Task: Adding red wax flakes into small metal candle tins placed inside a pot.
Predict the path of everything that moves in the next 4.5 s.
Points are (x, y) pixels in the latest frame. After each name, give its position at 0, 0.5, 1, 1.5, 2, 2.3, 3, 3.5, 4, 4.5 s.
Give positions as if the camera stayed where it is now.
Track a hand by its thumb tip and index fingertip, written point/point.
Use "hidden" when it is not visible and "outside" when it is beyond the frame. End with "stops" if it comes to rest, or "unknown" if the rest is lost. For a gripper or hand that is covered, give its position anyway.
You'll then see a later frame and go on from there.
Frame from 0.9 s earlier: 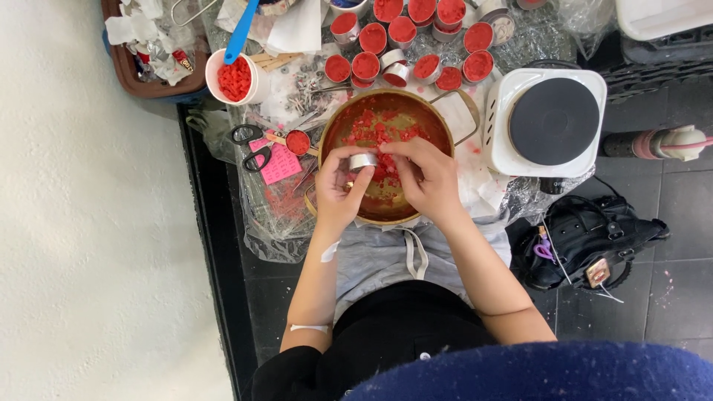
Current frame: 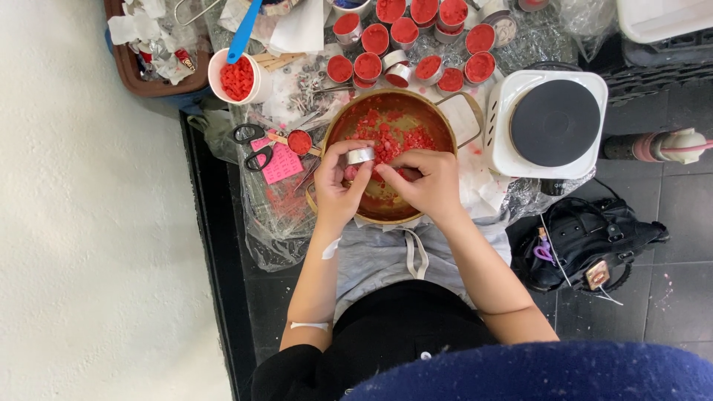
small silver metal candle tin: (360, 156) (359, 158) (358, 158) (359, 159) (361, 157) (356, 155) (358, 159) (368, 162) (373, 168) (373, 171)
left hand: (370, 164)/(361, 145) (370, 166)/(360, 148) (369, 166)/(361, 149) (371, 166)/(363, 149) (371, 166)/(361, 146) (360, 162)/(354, 144) (364, 168)/(353, 150) (372, 171)/(366, 152) (382, 178)/(378, 159) (384, 178)/(382, 157)
right hand: (382, 168)/(391, 167) (405, 162)/(383, 134) (404, 153)/(394, 124) (404, 152)/(400, 136) (400, 151)/(395, 140) (400, 152)/(406, 134) (398, 156)/(394, 145) (393, 163)/(394, 154) (396, 162)/(393, 158) (394, 164)/(392, 160)

